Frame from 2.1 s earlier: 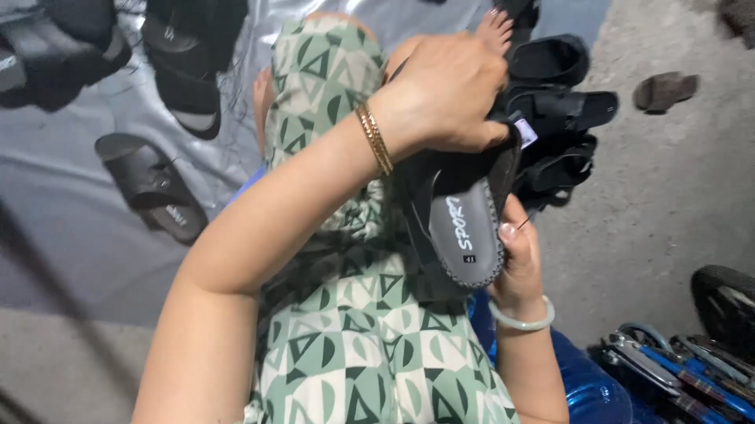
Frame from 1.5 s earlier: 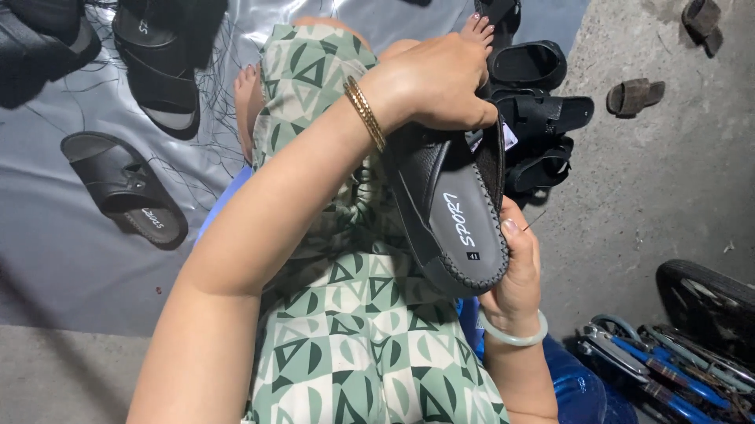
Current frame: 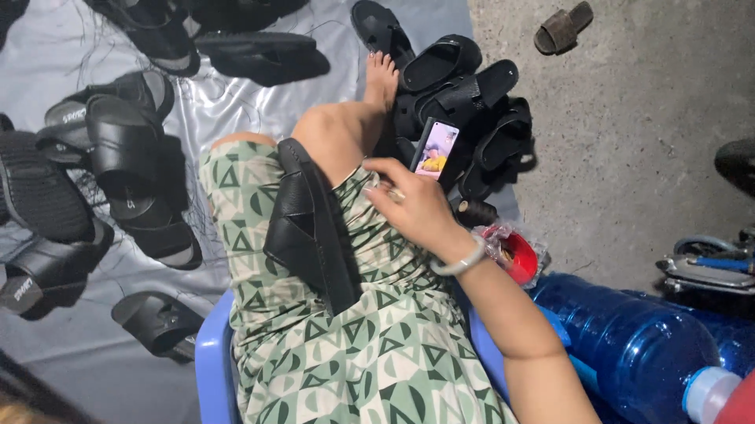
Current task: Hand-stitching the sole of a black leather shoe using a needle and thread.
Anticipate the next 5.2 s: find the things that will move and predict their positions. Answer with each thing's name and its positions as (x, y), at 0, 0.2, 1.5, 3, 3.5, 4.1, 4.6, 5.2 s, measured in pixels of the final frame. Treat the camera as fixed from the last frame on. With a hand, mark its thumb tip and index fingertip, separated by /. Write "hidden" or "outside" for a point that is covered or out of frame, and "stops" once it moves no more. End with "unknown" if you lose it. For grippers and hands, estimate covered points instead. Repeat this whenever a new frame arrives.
black leather cross-strap sandal: (309, 226) (314, 235) (300, 232) (299, 214) (301, 207) (295, 210) (294, 211) (274, 215)
wooden-handled stitching awl: (393, 192) hidden hidden (363, 244) (354, 245) (359, 237) (363, 231) (350, 253)
left hand: (24, 304)/(66, 285) (49, 303)/(26, 314) (319, 270)/(301, 254) (306, 274)/(288, 275) (316, 276)/(294, 260) (312, 273)/(289, 252) (304, 282)/(293, 268) (277, 331)/(294, 248)
right hand: (359, 195)/(359, 164) (285, 192)/(291, 134) (288, 130)/(272, 119) (374, 252)/(326, 241) (373, 234)/(318, 238) (355, 242)/(320, 230) (350, 245)/(309, 234) (298, 301)/(300, 288)

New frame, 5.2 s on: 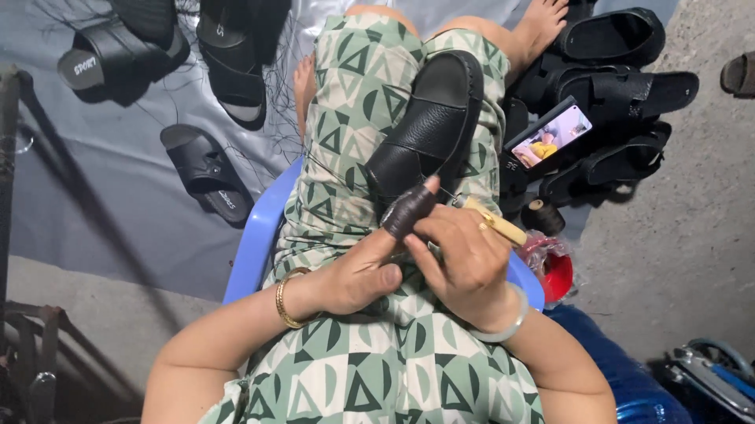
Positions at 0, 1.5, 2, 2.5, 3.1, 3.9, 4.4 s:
wooden-handled stitching awl: (490, 219) (452, 207) (458, 211) (453, 201) (463, 207) (478, 216) (655, 214)
black sewing thread: hidden (415, 155) (429, 181) (430, 178) (470, 195) (442, 199) (597, 186)
left hand: (400, 270)/(431, 182) (415, 160)/(410, 165) (397, 178)/(399, 179) (393, 171)/(397, 161) (400, 178)/(386, 164) (414, 267)/(391, 266) (366, 164)/(338, 151)
right hand: (405, 239)/(413, 227) (438, 202)/(456, 162) (446, 199)/(454, 166) (440, 202)/(444, 169) (550, 250)/(523, 202) (451, 202)/(439, 203) (629, 203)/(638, 187)

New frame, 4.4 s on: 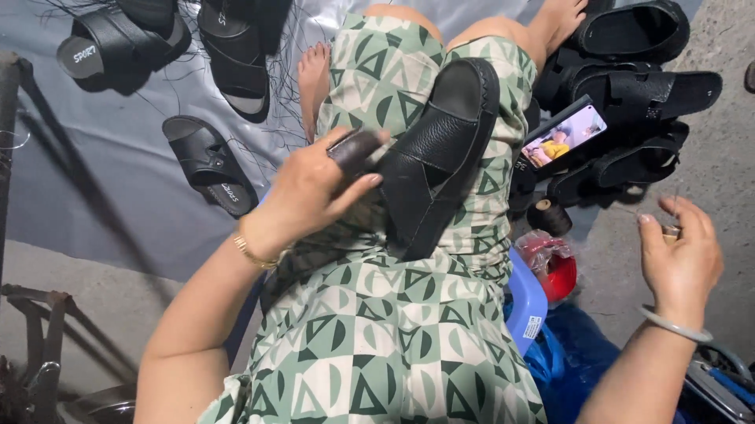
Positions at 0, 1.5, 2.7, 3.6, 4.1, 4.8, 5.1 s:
wooden-handled stitching awl: (670, 233) (488, 218) (478, 209) (476, 214) (478, 218) (525, 235) (514, 228)
black sewing thread: (613, 208) (355, 171) (412, 189) (346, 168) (433, 186) (483, 213) (471, 231)
left hand: (374, 178)/(345, 163) (331, 179)/(326, 180) (413, 186)/(411, 189) (409, 192)/(407, 203) (427, 209)/(430, 206) (436, 201)/(435, 149) (406, 192)/(404, 169)
right hand: (643, 220)/(653, 204) (494, 231)/(461, 191) (472, 220)/(457, 188) (464, 212)/(443, 177) (458, 214)/(474, 163) (514, 240)/(497, 181) (506, 272)/(491, 247)

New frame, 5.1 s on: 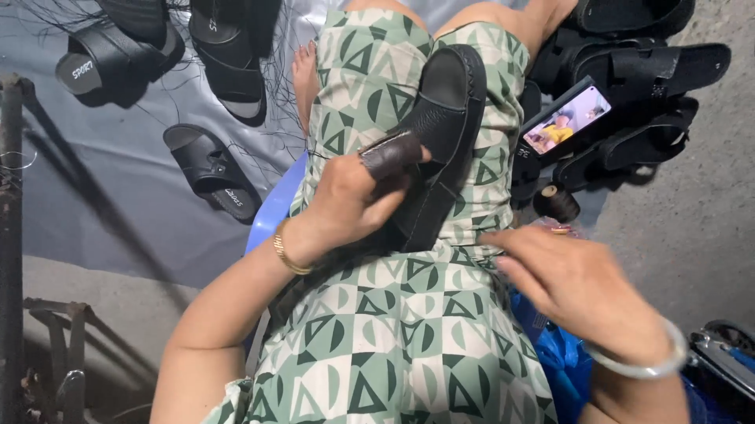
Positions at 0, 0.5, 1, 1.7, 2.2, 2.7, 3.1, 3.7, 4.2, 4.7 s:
wooden-handled stitching awl: (514, 215) (493, 203) (704, 213) (512, 202) (522, 214) (492, 208) (494, 203) (501, 208) (482, 195) (472, 190)
black sewing thread: (470, 221) (454, 186) (596, 183) (469, 184) (475, 203) (336, 160) hidden hidden hidden hidden
left hand: (402, 185)/(398, 162) (379, 212)/(384, 197) (366, 183)/(356, 146) (289, 78)/(307, 103) (414, 153)/(428, 117) (173, 87)/(156, 86) (429, 224)/(429, 108) (431, 215)/(438, 106) (431, 215)/(434, 108) (430, 212)/(426, 119)
right hand: (506, 261)/(491, 236) (464, 190)/(457, 197) (667, 200)/(684, 176) (479, 190)/(488, 204) (485, 199)/(498, 220) (496, 216)/(469, 182) (499, 214)/(469, 179) (512, 212)/(462, 174) (480, 205)/(468, 169) (463, 201)/(461, 166)

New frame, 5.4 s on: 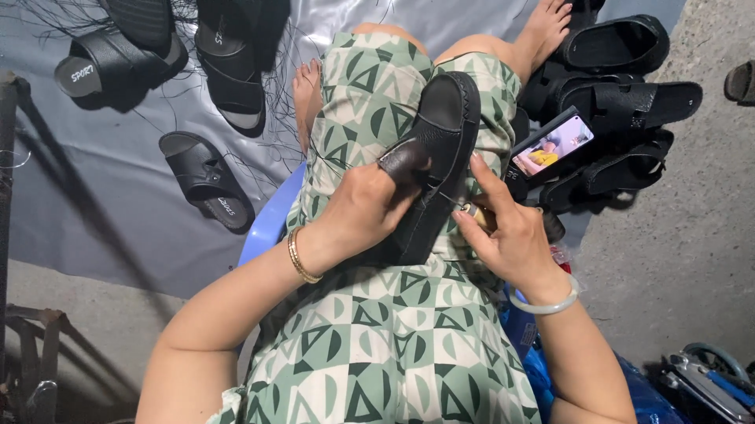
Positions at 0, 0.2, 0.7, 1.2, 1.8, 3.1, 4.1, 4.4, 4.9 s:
wooden-handled stitching awl: (477, 213) (479, 213) (565, 247) (498, 225) (512, 235) (534, 210) (491, 217) (490, 219) (486, 211)
black sewing thread: (427, 186) (434, 189) (489, 212) (465, 206) (473, 213) (497, 195) hidden hidden hidden
left hand: (414, 186)/(404, 189) (424, 198)/(432, 187) (433, 196)/(395, 189) (358, 169)/(337, 136) (421, 202)/(425, 171) (384, 190)/(374, 153) (432, 229)/(438, 138) (433, 226)/(437, 122) (435, 229)/(442, 124)
right hand: (460, 216)/(473, 160) (457, 213)/(474, 151) (547, 250)/(538, 186) (460, 229)/(476, 213) (515, 229)/(504, 193) (512, 206)/(517, 187) (489, 227)/(463, 190) (491, 229)/(463, 190) (478, 222)/(468, 183)

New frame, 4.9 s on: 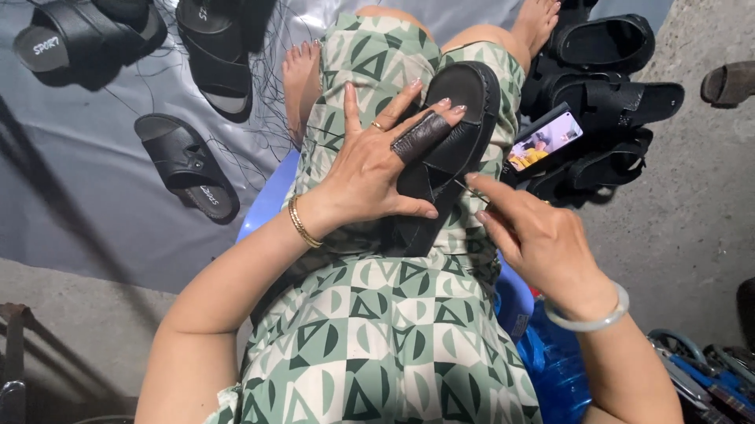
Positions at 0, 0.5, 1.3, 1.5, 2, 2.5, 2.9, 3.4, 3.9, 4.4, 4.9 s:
wooden-handled stitching awl: (493, 206) (483, 197) (490, 204) (495, 205) (504, 206) (524, 249) (500, 215) (494, 269) (569, 208) (534, 220) (566, 218)
black sewing thread: hidden hidden (442, 190) (437, 176) (460, 182) (484, 232) (472, 196) (468, 202) (499, 186) (486, 200) (309, 125)
left hand: (439, 222)/(454, 116) (438, 220)/(457, 116) (442, 217)/(446, 211) (424, 185)/(429, 160) (432, 204)/(449, 144) (418, 185)/(400, 173) (396, 174)/(383, 150) (500, 251)/(508, 233) (380, 145)/(386, 158) (308, 9)/(315, 50) (190, 80)/(205, 72)
right hand: (485, 217)/(476, 177) (472, 199)/(481, 155) (472, 204)/(500, 148) (475, 197)/(489, 149) (482, 210)/(491, 143) (523, 262)/(513, 231) (467, 205)/(475, 202) (486, 220)/(453, 203) (531, 193)/(538, 171) (528, 191)/(524, 218) (531, 210)/(534, 174)

